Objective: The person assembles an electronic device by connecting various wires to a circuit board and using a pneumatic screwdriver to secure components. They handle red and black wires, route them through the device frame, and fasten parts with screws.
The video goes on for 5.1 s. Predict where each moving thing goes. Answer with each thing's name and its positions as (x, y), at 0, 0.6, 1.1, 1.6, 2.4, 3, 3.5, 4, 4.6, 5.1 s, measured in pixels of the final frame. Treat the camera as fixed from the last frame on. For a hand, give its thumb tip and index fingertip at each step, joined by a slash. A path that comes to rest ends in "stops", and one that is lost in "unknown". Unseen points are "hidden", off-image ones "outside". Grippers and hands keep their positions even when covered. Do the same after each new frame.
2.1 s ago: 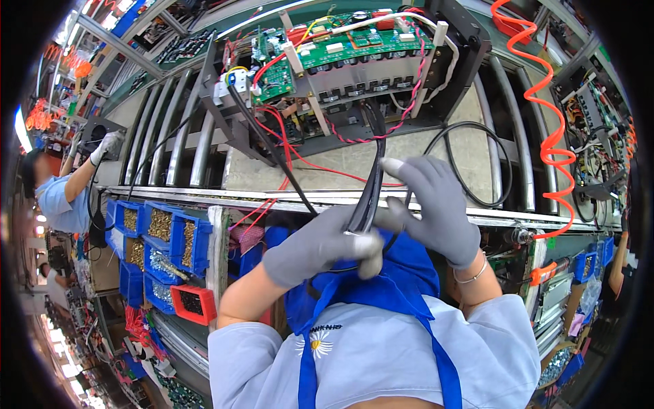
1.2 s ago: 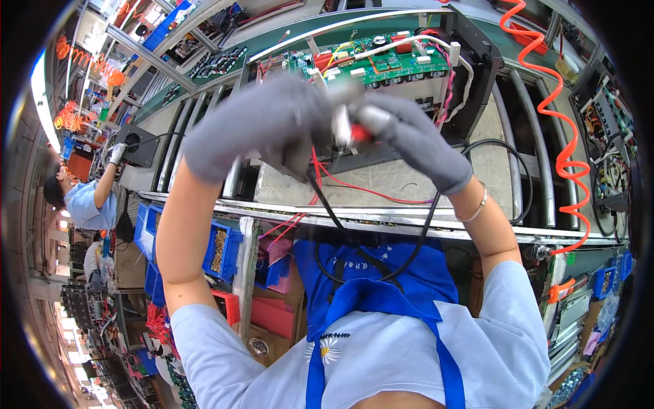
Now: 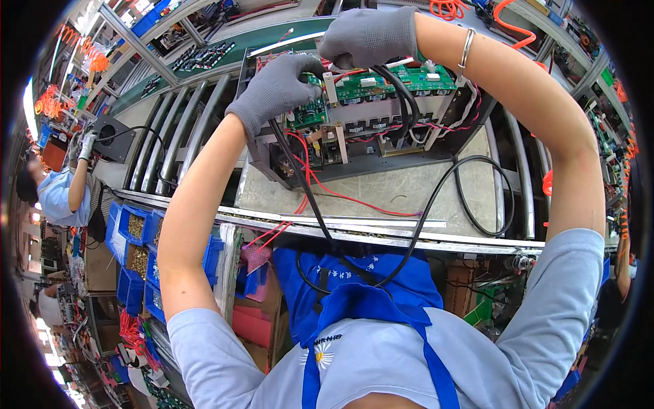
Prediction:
black-sleeved wire harness with white connector: (398, 86) (401, 82) (399, 86) (394, 81) (408, 81) (406, 87) (405, 94) (403, 102) stops
long silver metal rail: (353, 221) (353, 221) (353, 221) (353, 221) (353, 221) (353, 221) (353, 221) (353, 221) (341, 220) (208, 230)
black power cord: (420, 225) (420, 225) (420, 225) (420, 225) (420, 225) (420, 225) (420, 225) (405, 229) (381, 226) (385, 218)
left hand: (317, 91)/(320, 72) (321, 97)/(331, 83) (319, 97)/(326, 81) (325, 86)/(316, 69) (331, 68)/(323, 59) (333, 71)/(332, 63) (296, 113)/(284, 83) (351, 262)/(337, 250) (304, 220)/(302, 211) (153, 281)/(139, 278)
right hand: (345, 64)/(346, 59) (353, 61)/(347, 61) (348, 64)/(342, 63) (344, 67)/(339, 65) (349, 71)/(349, 64) (355, 71)/(358, 65) (374, 106)/(372, 90) (420, 205)/(425, 188) (385, 220)/(384, 203) (396, 215)/(401, 188)

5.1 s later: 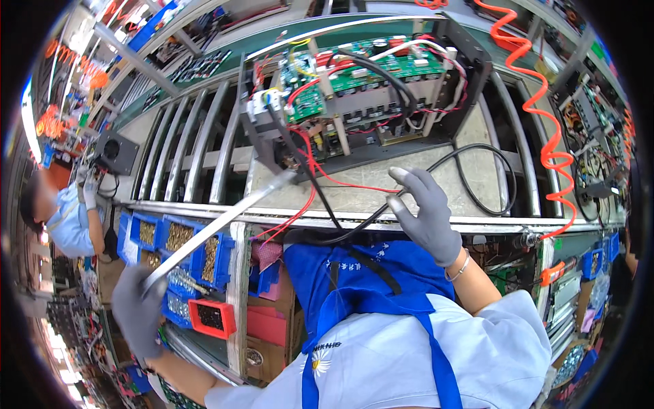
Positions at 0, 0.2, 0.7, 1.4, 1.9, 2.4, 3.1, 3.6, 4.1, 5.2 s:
long silver metal rail: (217, 225) (227, 165) (402, 58) (377, 59) (347, 64) (345, 60) (360, 59) stops
black power cord: (388, 204) (403, 191) stops
left hand: (165, 280)/(152, 278) (143, 299)/(131, 288) (291, 109)/(278, 86) (300, 90)/(291, 78) (279, 119)/(218, 85) (287, 107)/(235, 91) (204, 205)/(194, 194) (185, 243)/(184, 235) (161, 234)/(164, 231) (390, 145)/(397, 138)
right hand: (397, 197)/(398, 170) (443, 119)/(464, 92) (428, 116)/(429, 98) (376, 71)/(373, 38) (359, 73)/(351, 50) (359, 68)/(351, 48) (363, 54)/(344, 19) (408, 168)/(410, 129) (407, 172)/(410, 134) (450, 63)/(455, 62)

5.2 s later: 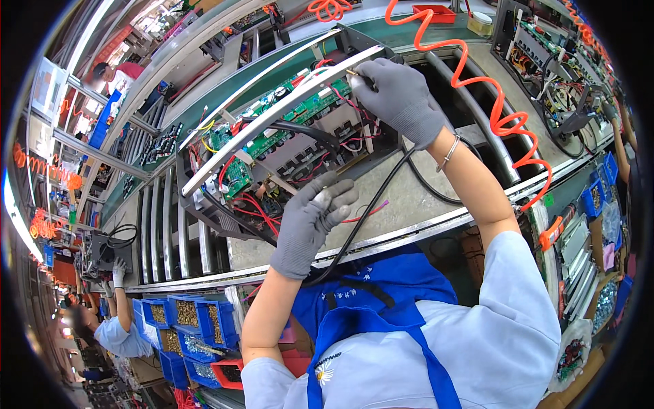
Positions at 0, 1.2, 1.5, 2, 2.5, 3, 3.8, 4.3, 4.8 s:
long silver metal rail: (274, 110) (274, 110) (274, 110) (271, 113) (253, 126) stops
pneumatic screwdriver: hidden hidden hidden hidden hidden (509, 220) (508, 215) (389, 198) (372, 201)
left hand: (322, 189)/(332, 175) (300, 179)/(325, 190) (286, 182)/(282, 179) (245, 180)/(217, 143) (237, 180)/(213, 144) (302, 228)/(262, 203) (389, 273)/(380, 255) (319, 298)/(303, 288) (236, 374)/(224, 371)
right hand: (356, 79)/(363, 74) (327, 148)/(315, 122) (294, 176)/(295, 166) (247, 154)/(255, 142) (247, 153)/(234, 127) (488, 235)/(506, 221) (482, 189)/(489, 165) (369, 207)/(357, 179) (355, 219)/(341, 196)

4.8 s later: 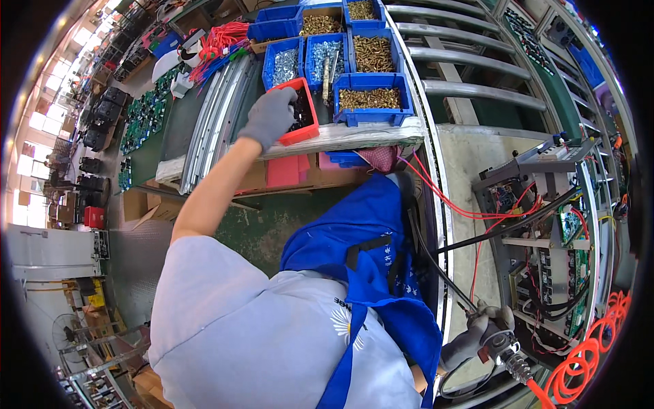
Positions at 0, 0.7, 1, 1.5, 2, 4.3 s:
pneumatic screwdriver: (498, 339) (486, 339) (485, 338) (493, 377) outside hidden
left hand: (289, 109)/(293, 94) (290, 97)/(296, 96) (291, 91)/(293, 93) (414, 171)/(420, 177) (492, 299)/(484, 308) (563, 350)/(573, 353)
right hand: (486, 315)/(510, 310) (472, 317)/(499, 306) (474, 314)/(496, 307) (490, 345)/(510, 341) outside unknown

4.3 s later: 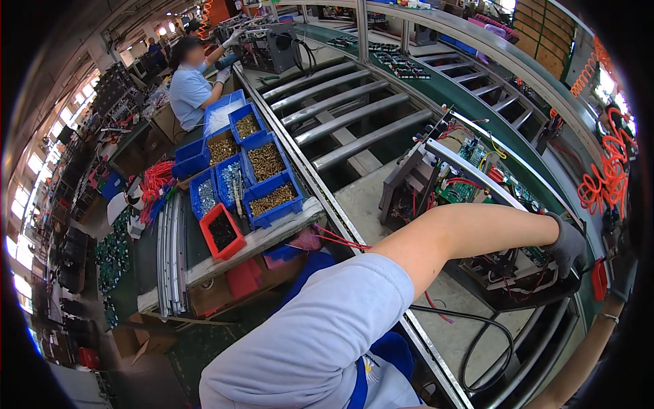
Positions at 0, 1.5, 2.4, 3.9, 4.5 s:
pneumatic screwdriver: hidden outside outside (550, 183) (505, 112)
left hand: (561, 277)/(576, 269) (417, 264)/(428, 280) (499, 225)/(493, 194) (445, 162)/(439, 160) (440, 150)/(436, 135)

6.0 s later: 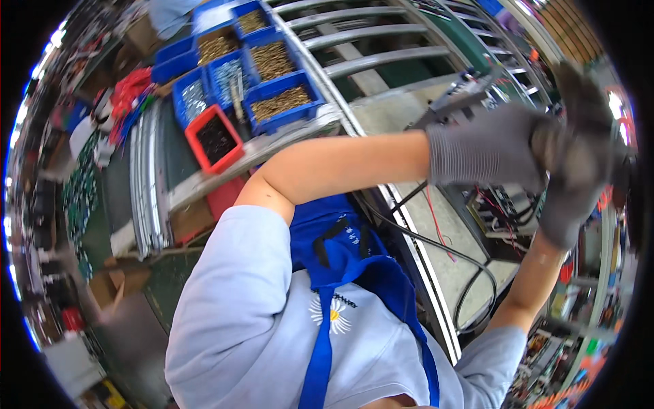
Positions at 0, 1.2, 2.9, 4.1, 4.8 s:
pneumatic screwdriver: (582, 153) (442, 260) (517, 315) (516, 308) (521, 311)
left hand: (534, 184)/(543, 139) (225, 80)/(227, 73) (217, 33)/(225, 29) (557, 216)/(558, 216) (555, 211)/(557, 211)
right hand: (559, 136)/(574, 111) (466, 280)/(440, 254) (527, 322)/(525, 291) (523, 313)/(525, 286) (535, 312)/(527, 287)

